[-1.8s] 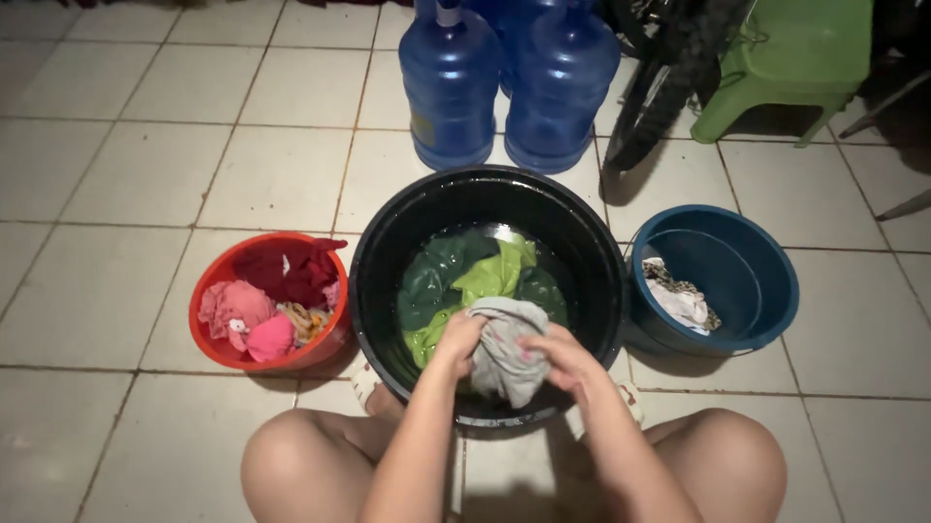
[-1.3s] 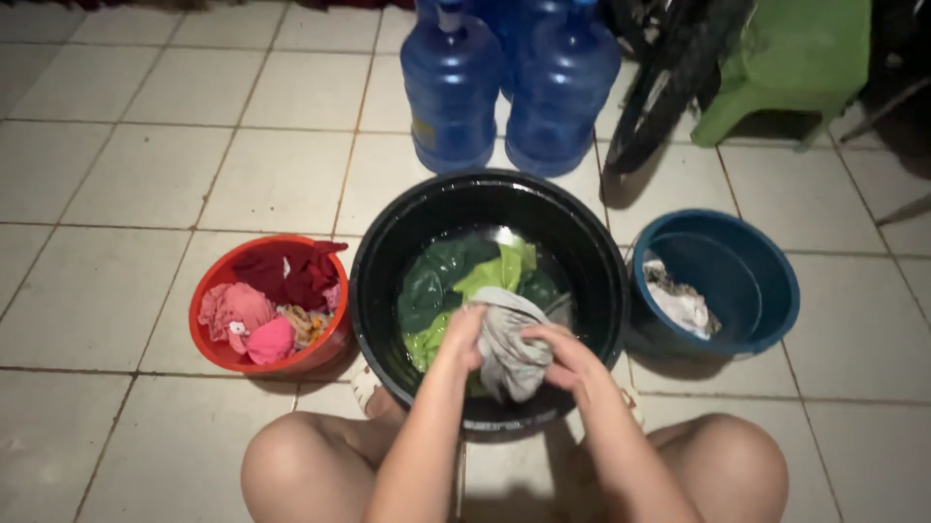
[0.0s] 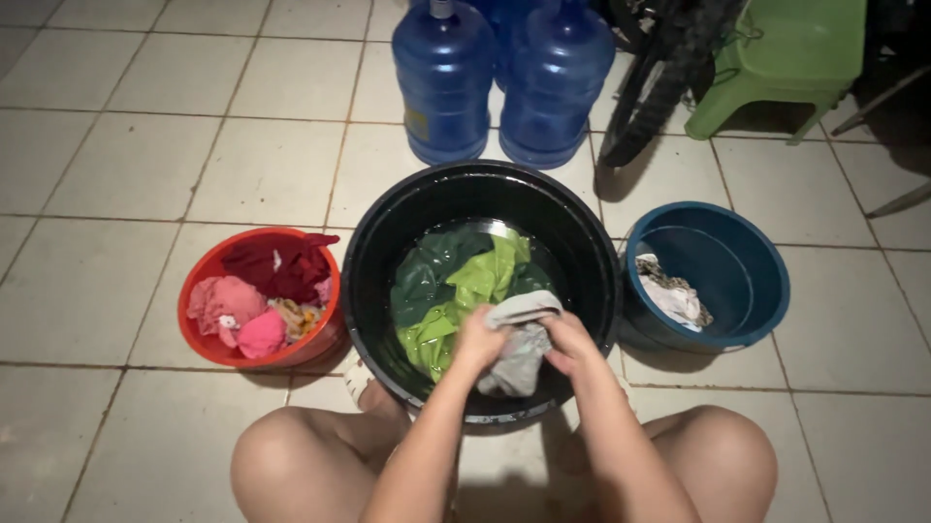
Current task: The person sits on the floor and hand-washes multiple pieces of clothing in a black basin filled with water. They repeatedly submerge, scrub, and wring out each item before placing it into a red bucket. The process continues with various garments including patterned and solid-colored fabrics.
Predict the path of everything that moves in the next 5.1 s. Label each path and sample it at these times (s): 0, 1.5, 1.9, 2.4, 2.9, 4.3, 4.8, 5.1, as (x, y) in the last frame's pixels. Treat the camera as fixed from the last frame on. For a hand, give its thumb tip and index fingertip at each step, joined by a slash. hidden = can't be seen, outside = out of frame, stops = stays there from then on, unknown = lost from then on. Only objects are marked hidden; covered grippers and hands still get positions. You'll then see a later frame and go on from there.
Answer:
grey printed garment: (518, 343) (517, 347) (516, 344) (534, 310) (489, 340) (512, 289) (505, 316) (491, 333)
left hand: (507, 326)/(500, 311) (517, 301)/(513, 296) (496, 289)/(503, 290) (366, 276)/(361, 282) (472, 354)/(469, 325) (498, 284)/(488, 287) (489, 323)/(478, 308) (488, 356)/(489, 335)
right hand: (534, 315)/(527, 307) (539, 308)/(517, 308) (542, 309)/(512, 307) (585, 289)/(594, 297) (499, 353)/(499, 335) (568, 265)/(561, 270) (536, 313)/(529, 306) (502, 355)/(506, 337)

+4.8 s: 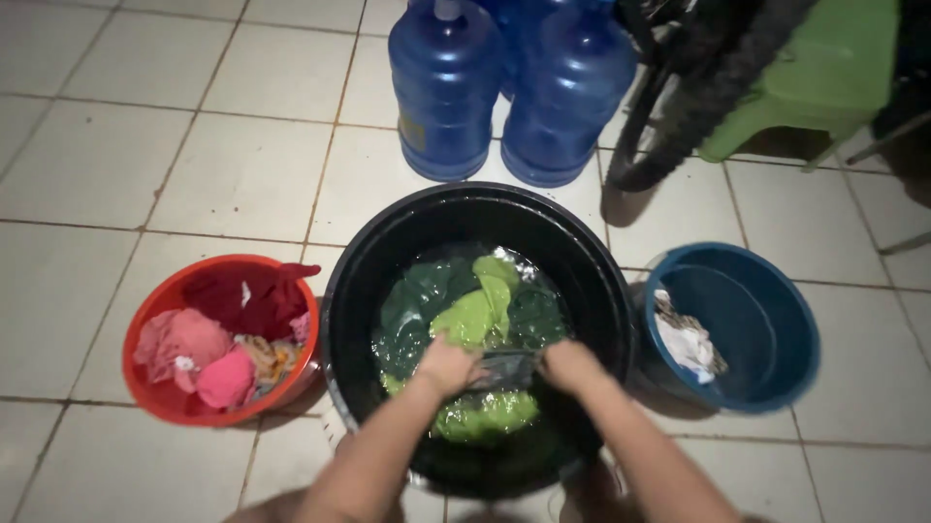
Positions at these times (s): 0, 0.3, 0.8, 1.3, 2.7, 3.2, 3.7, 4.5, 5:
grey printed garment: (505, 369) (486, 366) (500, 341) (518, 273) (506, 337) (404, 336) (248, 265) (243, 274) (243, 274)
left hand: (488, 380)/(475, 358) (482, 401)/(484, 376) (465, 347)/(465, 346) (562, 222)/(556, 203) (492, 303)/(494, 308) (371, 318)/(394, 309) (229, 260)/(230, 277) (517, 352)/(520, 344) (639, 279)/(648, 271)
right hand: (540, 367)/(532, 357) (498, 401)/(502, 379) (532, 360)/(538, 351) (526, 231)/(535, 193) (527, 306)/(514, 312) (462, 314)/(449, 320) (352, 288)/(347, 288) (514, 360)/(510, 353) (659, 313)/(662, 310)

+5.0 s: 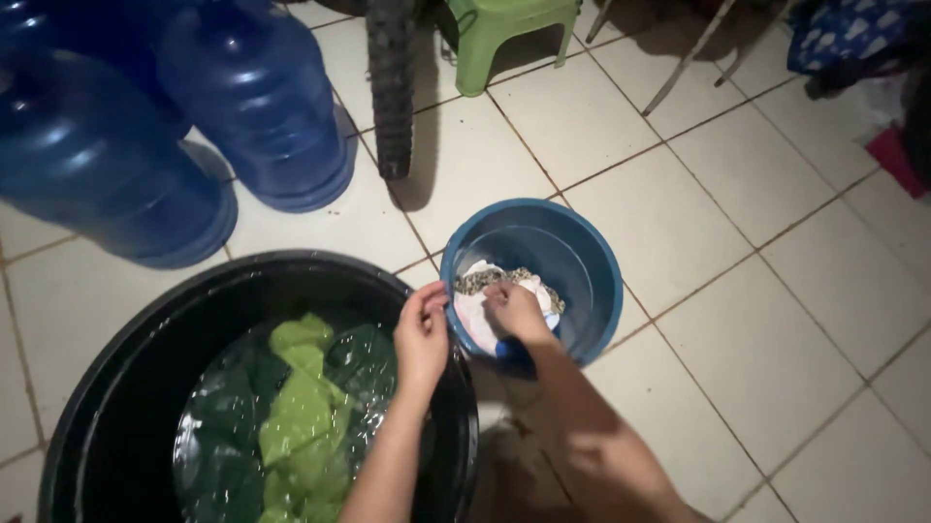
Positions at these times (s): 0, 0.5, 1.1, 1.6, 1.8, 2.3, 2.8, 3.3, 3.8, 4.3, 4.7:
leopard-print garment: (490, 279) (525, 276) (445, 320) (333, 477) (308, 517) (365, 478) (338, 460) (376, 415) (380, 430) (334, 458) (351, 407)
left hand: (437, 304)/(442, 288) (442, 317)/(445, 300) (435, 347)/(355, 319) (255, 463)/(280, 432) (257, 467)/(265, 449) (335, 480)/(281, 478) (267, 490)/(289, 461) (356, 461)/(347, 431) (356, 431)/(354, 423) (314, 482)/(297, 457) (354, 452)/(344, 413)
right hand: (488, 300)/(490, 293) (480, 299)/(487, 284) (468, 312)/(454, 288) (365, 380)/(374, 370) (339, 475)/(343, 464) (370, 478)/(364, 436) (367, 414)/(378, 415) (359, 456)/(367, 406) (364, 404)/(361, 402) (360, 461)/(363, 437) (392, 433)/(371, 421)

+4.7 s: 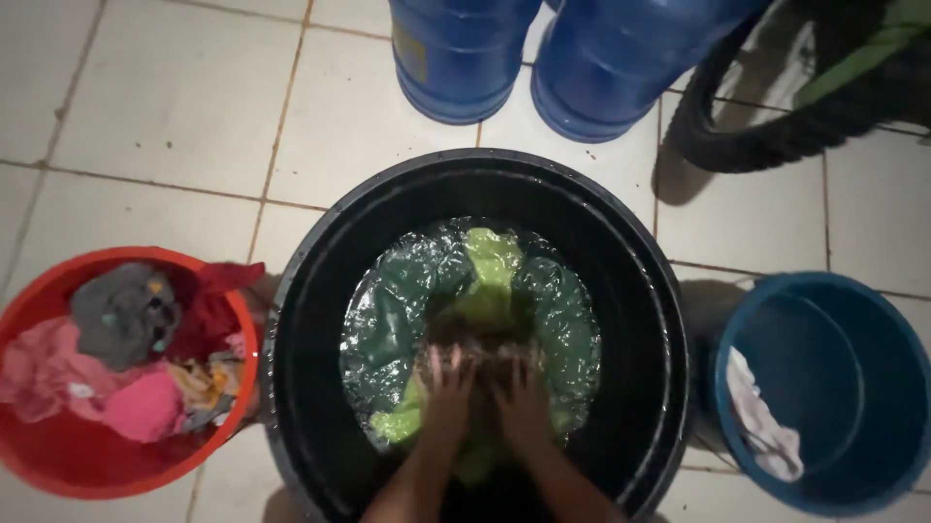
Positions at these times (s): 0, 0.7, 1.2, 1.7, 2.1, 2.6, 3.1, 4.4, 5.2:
grey printed garment: (125, 315) (125, 315) (125, 315) (125, 315) (125, 315) (143, 301) (97, 336) hidden (155, 496)
leopard-print garment: (483, 356) (485, 378) (503, 385) (491, 434) (389, 423) (160, 447) stops
white garment with pink pattern: (762, 423) (762, 423) (762, 423) (762, 423) (762, 423) hidden hidden (717, 411) (500, 492)
left hand: (463, 397)/(476, 357) (486, 388)/(440, 350) (479, 420)/(455, 351) (467, 364)/(467, 358) (361, 358)/(353, 356) (196, 332)/(172, 317) (149, 345)/(88, 319) (667, 456)/(680, 443) (471, 420)/(510, 412)
right hand: (504, 408)/(491, 381) (542, 402)/(538, 372) (557, 362)/(522, 334) (516, 371)/(498, 369) (410, 364)/(385, 368) (263, 354)/(261, 328) (332, 369)/(326, 359) (732, 463)/(736, 462) (548, 497)/(600, 447)

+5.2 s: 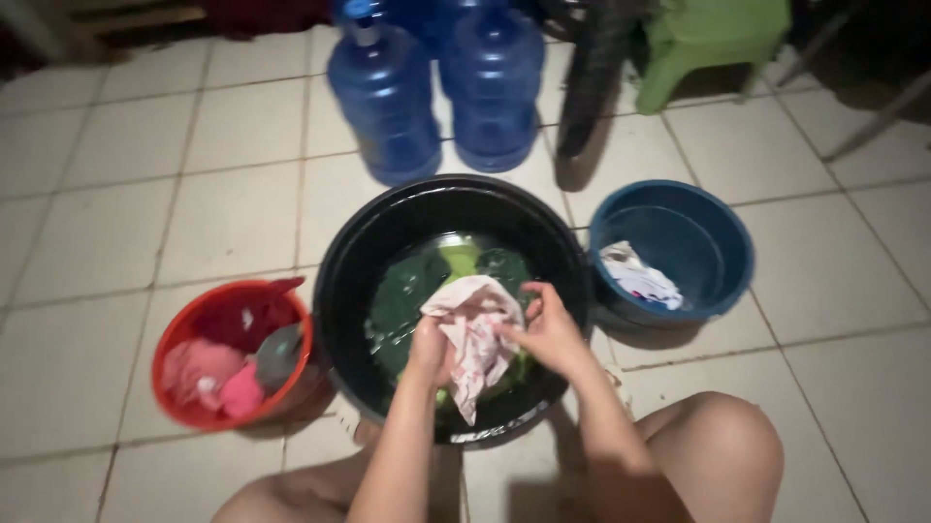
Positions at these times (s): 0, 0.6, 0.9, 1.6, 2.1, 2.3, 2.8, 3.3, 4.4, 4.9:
white garment with pink pattern: (471, 334) (476, 382) (460, 357) (477, 372) (455, 349) (458, 342) (481, 336) (453, 336) (476, 362) (470, 355)
left hand: (444, 303)/(467, 293) (412, 313)/(475, 318) (450, 331)/(482, 323) (439, 343)/(466, 341) (438, 375)/(454, 341) (408, 359)/(410, 347) (449, 350)/(434, 319) (454, 330)/(452, 344) (470, 332)/(456, 325) (449, 317)/(460, 306)
right hand: (501, 328)/(524, 292) (515, 305)/(518, 287) (484, 345)/(486, 334) (537, 333)/(552, 333) (510, 317)/(488, 316) (529, 311)/(536, 302) (510, 343)/(519, 331) (465, 383)/(452, 373) (487, 347)/(490, 337) (487, 334)/(488, 336)

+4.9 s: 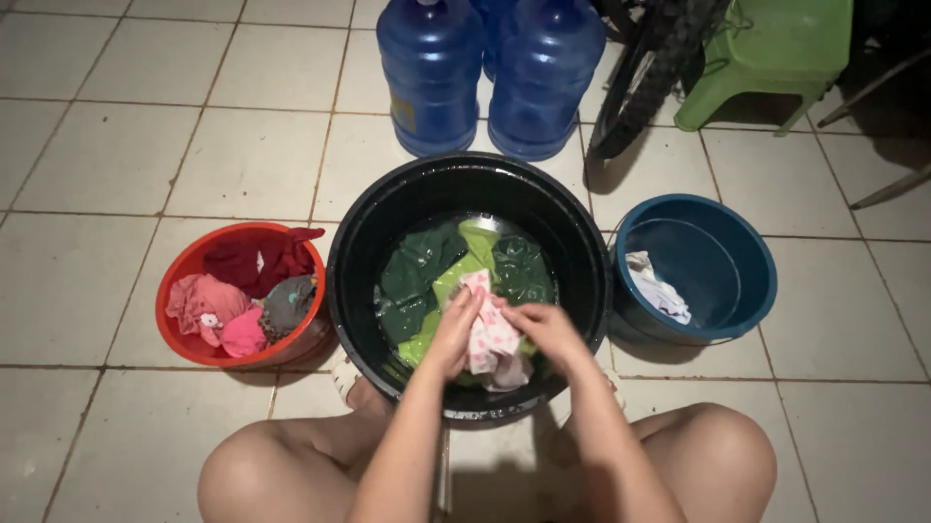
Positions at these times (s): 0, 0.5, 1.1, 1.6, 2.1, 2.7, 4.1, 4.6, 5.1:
white garment with pink pattern: (492, 333) (502, 294) (468, 295) (505, 307) (492, 330) (487, 292) (509, 292) (357, 270) (211, 332)
left hand: (471, 293)/(482, 284) (503, 344)/(492, 343) (495, 298)/(462, 263) (454, 273)/(439, 256) (479, 337)/(470, 312) (482, 270)/(470, 243) (494, 260)/(500, 276) (347, 236)/(318, 230) (333, 271)/(326, 259)
right hand: (506, 316)/(505, 318) (527, 289)/(531, 275) (505, 320)/(500, 313) (490, 330)/(493, 295) (464, 327)/(465, 312) (497, 282)/(497, 253) (509, 261)/(511, 271) (368, 256)/(370, 242) (389, 313)/(380, 306)

